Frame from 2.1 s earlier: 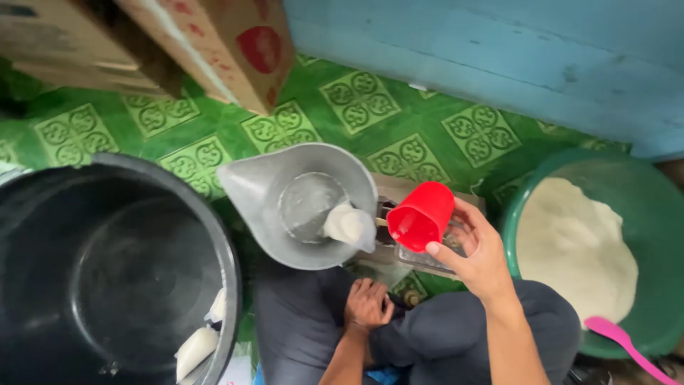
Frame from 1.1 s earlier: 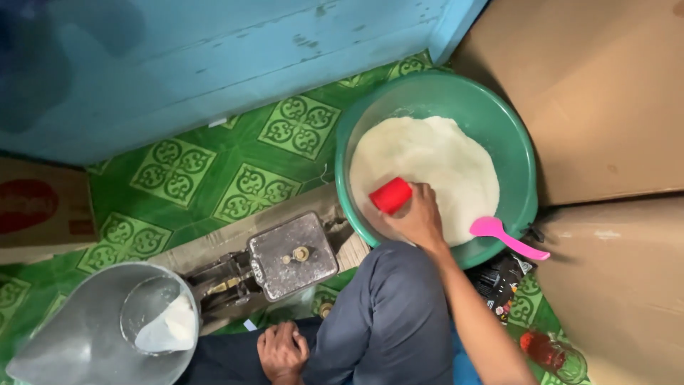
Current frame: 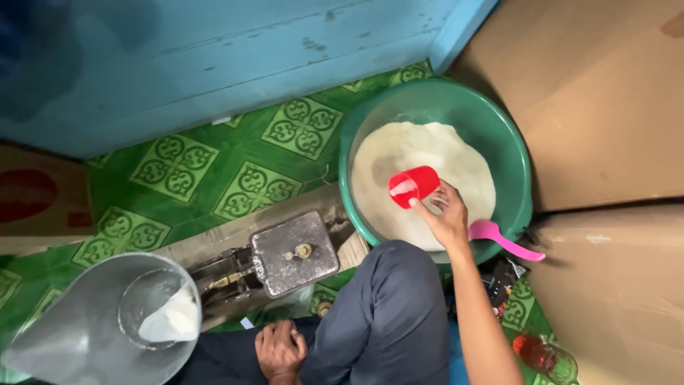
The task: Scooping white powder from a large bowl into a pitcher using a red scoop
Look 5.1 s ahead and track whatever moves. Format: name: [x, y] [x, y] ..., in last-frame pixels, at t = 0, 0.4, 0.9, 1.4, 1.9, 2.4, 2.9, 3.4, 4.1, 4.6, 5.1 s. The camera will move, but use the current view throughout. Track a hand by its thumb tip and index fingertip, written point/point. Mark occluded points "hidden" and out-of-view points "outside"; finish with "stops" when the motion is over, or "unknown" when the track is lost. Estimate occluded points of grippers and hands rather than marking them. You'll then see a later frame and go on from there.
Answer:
red plastic scoop cup: [414, 185] [372, 190] [192, 283] [139, 325] [129, 333] [129, 333] [158, 308] [140, 331] [153, 317] [252, 263] [415, 187]
right hand: [415, 201]/[436, 180] [374, 215]/[395, 176] [190, 327]/[197, 259] [152, 362]/[115, 309] [146, 368]/[99, 320] [150, 367]/[100, 320] [159, 351]/[158, 282] [154, 368]/[118, 317] [161, 361]/[138, 300] [263, 288]/[262, 242] [406, 211]/[434, 180]

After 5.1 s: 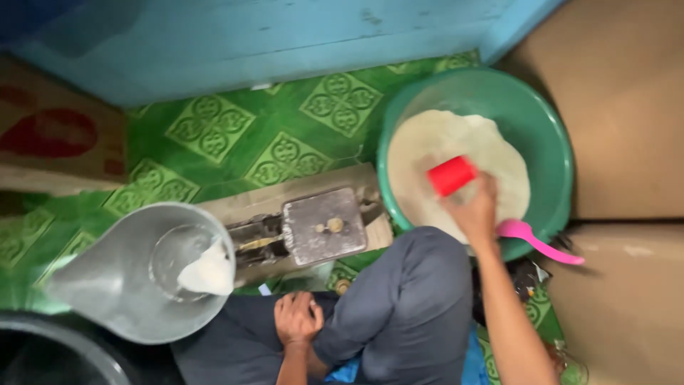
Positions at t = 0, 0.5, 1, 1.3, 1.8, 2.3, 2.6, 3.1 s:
red plastic scoop cup: [451, 175] [416, 195] stops
small clear bag of white powder: [208, 272] [208, 272] [208, 272] [208, 272] [209, 270] [193, 355] outside outside
left hand: [313, 305]/[312, 304] [313, 302]/[312, 303] [311, 307]/[309, 309] [308, 307]/[304, 309] [306, 304]/[302, 306] [291, 319]/[299, 309] [227, 367]/[270, 345] [232, 379]/[269, 377]
right hand: [439, 199]/[473, 171] [437, 196]/[443, 176] [441, 207]/[448, 193] [245, 280]/[242, 272] [187, 270]/[198, 269] outside outside outside

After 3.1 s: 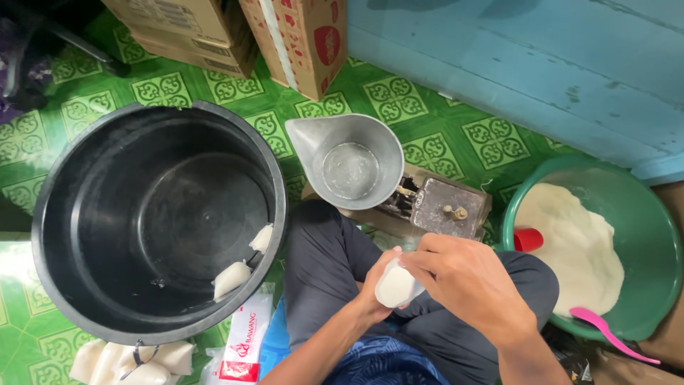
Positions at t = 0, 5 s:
red plastic scoop cup: [527, 240] [550, 184]
small clear bag of white powder: [397, 284] [375, 186]
left hand: [393, 241]/[418, 255] [320, 335]/[324, 339]
right hand: [408, 263]/[416, 273] [543, 206]/[579, 181]

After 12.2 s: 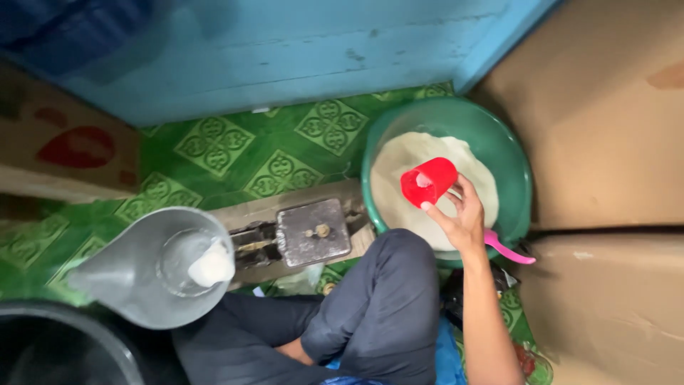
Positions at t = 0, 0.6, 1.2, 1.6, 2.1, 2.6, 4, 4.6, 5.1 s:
red plastic scoop cup: [429, 182] [216, 255] [175, 273] [174, 274] [169, 276] [178, 269] [179, 267] [172, 272] [170, 272]
right hand: [418, 207]/[448, 172] [229, 288]/[237, 225] [196, 301]/[187, 247] [197, 300]/[186, 248] [190, 302]/[182, 250] [194, 299]/[194, 241] [197, 296]/[196, 240] [194, 296]/[183, 245] [196, 293]/[180, 245]

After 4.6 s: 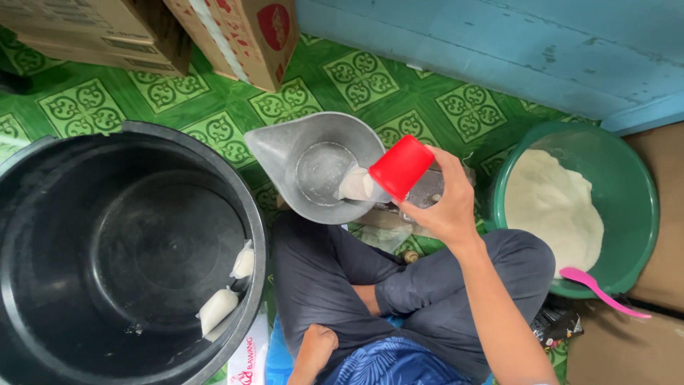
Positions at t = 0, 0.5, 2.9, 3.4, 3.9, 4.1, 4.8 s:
red plastic scoop cup: [401, 167] [398, 166] [531, 231] stops
right hand: [396, 197]/[428, 148] [397, 196]/[426, 146] [521, 246]/[549, 227] [619, 323]/[630, 308] [548, 363]/[539, 381] [564, 358]/[551, 379] [581, 316]/[592, 341]

